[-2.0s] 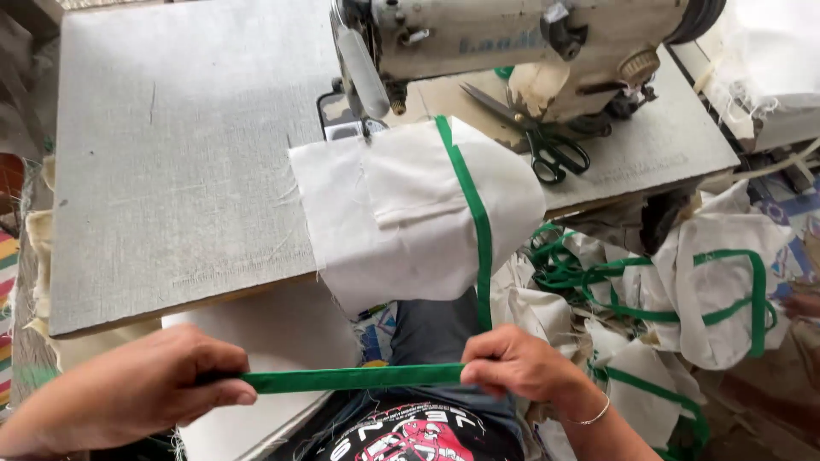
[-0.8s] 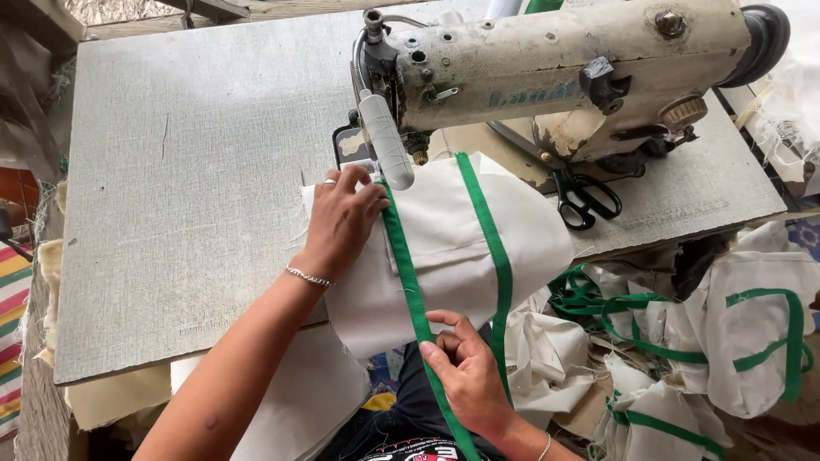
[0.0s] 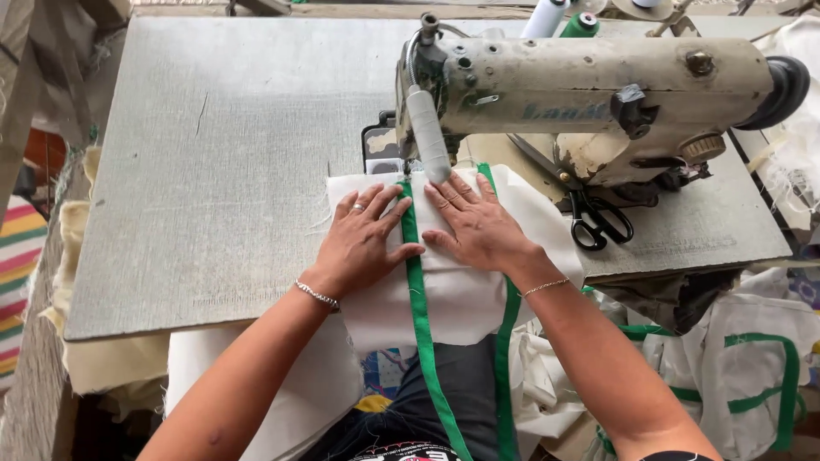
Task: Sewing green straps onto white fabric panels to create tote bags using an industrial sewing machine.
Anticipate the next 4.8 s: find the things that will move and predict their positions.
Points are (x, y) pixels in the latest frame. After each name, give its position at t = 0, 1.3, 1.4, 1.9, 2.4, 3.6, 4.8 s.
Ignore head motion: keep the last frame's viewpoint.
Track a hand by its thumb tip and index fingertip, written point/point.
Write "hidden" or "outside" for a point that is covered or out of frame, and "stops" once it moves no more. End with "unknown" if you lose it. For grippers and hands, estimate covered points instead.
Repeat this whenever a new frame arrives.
white fabric panel with pocket: (448, 266) (453, 270) (451, 269) (449, 264) (450, 248) (454, 243) (444, 245)
green strap: (418, 292) (414, 290) (414, 285) (415, 281) (417, 286) (419, 290) (421, 249)
left hand: (424, 246)/(411, 203) (419, 241)/(409, 196) (420, 238)/(409, 194) (422, 236)/(406, 189) (424, 236)/(407, 186) (420, 314)/(428, 297) (384, 223)/(405, 194)
right hand: (423, 236)/(426, 189) (424, 245)/(415, 212) (425, 242)/(414, 210) (425, 235)/(414, 205) (443, 270)/(455, 277) (427, 303)/(414, 278) (420, 223)/(417, 204)

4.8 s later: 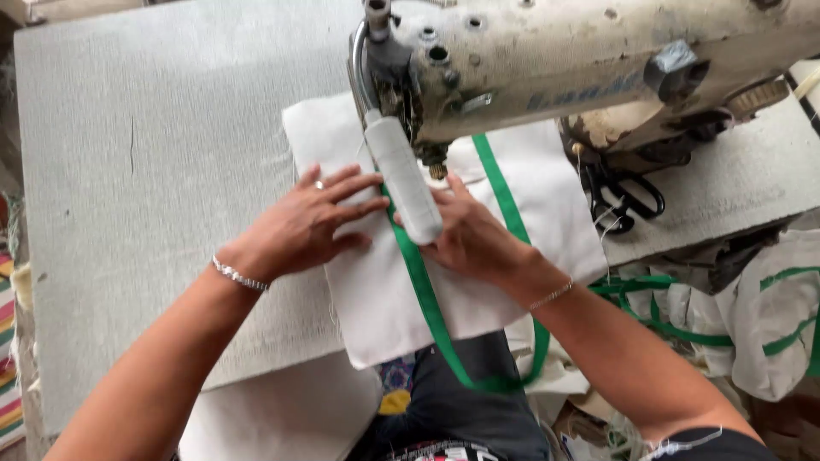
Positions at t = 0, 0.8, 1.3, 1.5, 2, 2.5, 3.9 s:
white fabric panel with pocket: (442, 262) (449, 233) (451, 238) (451, 235) (451, 235) (452, 231) (402, 174)
green strap: (416, 269) (409, 288) (414, 290) (415, 287) (414, 286) (414, 283) (387, 199)
left hand: (367, 245)/(387, 205) (417, 365)/(427, 350) (417, 374)/(424, 362) (417, 372)/(426, 358) (419, 375)/(431, 357) (424, 370)/(436, 355) (374, 115)/(362, 125)
right hand: (409, 239)/(402, 217) (442, 371)/(420, 356) (445, 360)/(429, 352) (443, 361)/(426, 355) (445, 356)/(446, 354) (439, 363)/(438, 361) (399, 248)/(393, 224)

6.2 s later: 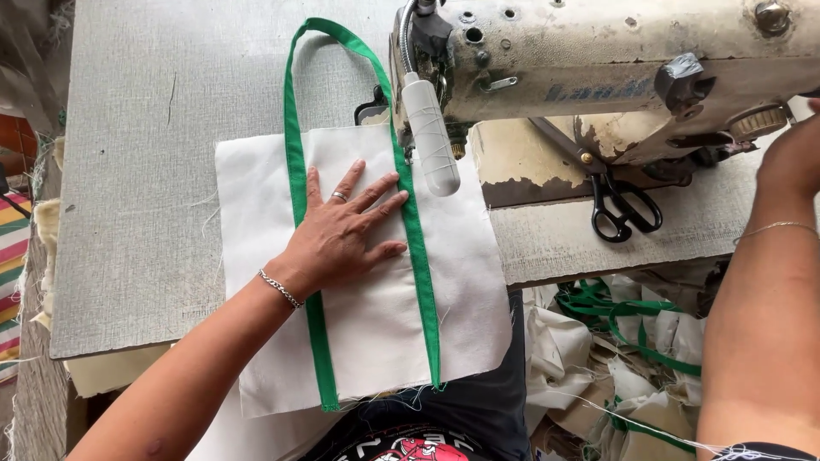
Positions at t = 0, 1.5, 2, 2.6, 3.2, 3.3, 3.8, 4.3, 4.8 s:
white fabric panel with pocket: (365, 275) (355, 205) (355, 210) (349, 135) (337, 67) (339, 72) (312, 71) (250, 257) (173, 308)
green strap: (418, 250) (413, 216) (411, 216) (404, 174) (384, 67) (386, 67) (365, 60) (200, 218) (145, 277)
black-handled scissors: (600, 177) (600, 177) (600, 177) (600, 177) (596, 172) (600, 179) (597, 177) (581, 223) (469, 378)
left hand: (405, 250)/(406, 193) (402, 282)/(421, 250) (404, 347)/(427, 317) (392, 264)/(415, 235) (383, 196)/(404, 164) (383, 195)/(404, 163) (389, 186)/(400, 150) (371, 283)/(370, 226) (306, 319)/(296, 249)

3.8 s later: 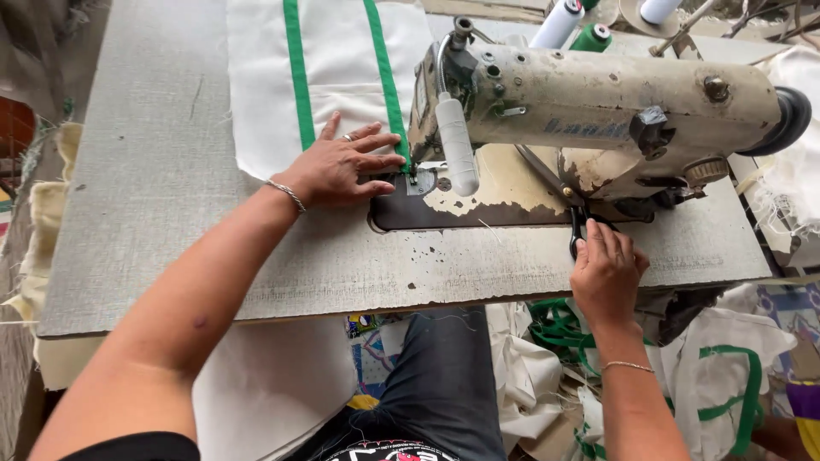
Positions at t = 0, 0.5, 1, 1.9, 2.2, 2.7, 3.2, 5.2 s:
white fabric panel with pocket: (340, 83) (274, 234) (192, 278) (186, 284) (183, 290) (202, 296) (205, 298) (590, 386)
green strap: (387, 79) (232, 194) (167, 246) (160, 244) (162, 251) (174, 267) (181, 270) (667, 417)
black-handled scissors: (574, 205) (560, 242) (453, 377) (379, 354) (367, 346) (360, 309) (358, 313) (554, 229)
left hand: (396, 191)/(407, 162) (378, 272)/(380, 222) (310, 305)/(306, 238) (294, 307)/(312, 306) (291, 327)/(307, 325) (299, 369)/(310, 364) (301, 373)/(315, 371) unknown
right hand: (581, 241)/(591, 221) (564, 285)/(570, 255) (464, 431)/(456, 367) (376, 409)/(391, 352) (366, 389)/(377, 344) (339, 346)/(361, 305) (333, 331)/(351, 297) outside

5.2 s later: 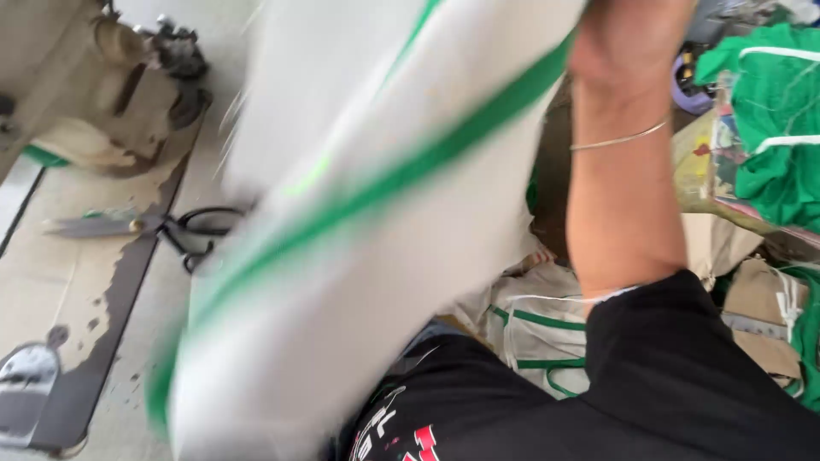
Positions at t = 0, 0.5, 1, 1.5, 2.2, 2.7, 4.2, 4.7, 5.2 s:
white fabric panel with pocket: (372, 218) (567, 98) (470, 188) (470, 188) (470, 188) (470, 188) (470, 188) hidden hidden
green strap: (397, 177) (550, 79) (495, 193) (495, 193) (495, 193) (495, 193) (495, 193) hidden hidden
right hand: (554, 26)/outside (564, 119)/(577, 119) (462, 202)/(448, 211) (444, 108)/(422, 114) (371, 218)/(385, 226) (386, 400)/(372, 394) outside (108, 402)/(104, 385) (121, 421)/(71, 379)

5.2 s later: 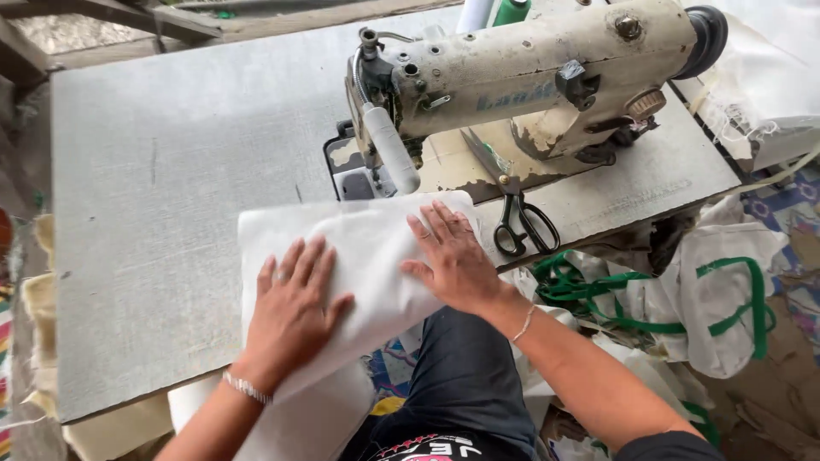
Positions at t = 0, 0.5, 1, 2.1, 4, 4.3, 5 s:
plain white fabric panel: (359, 275) (374, 263) (366, 269) (350, 263) stops
left hand: (351, 298)/(330, 250) (359, 295)/(331, 238) (336, 286)/(314, 228) outside unknown
right hand: (403, 266)/(410, 218) (429, 215)/(443, 174) (431, 217)/(435, 172) (429, 219)/(430, 173) unknown

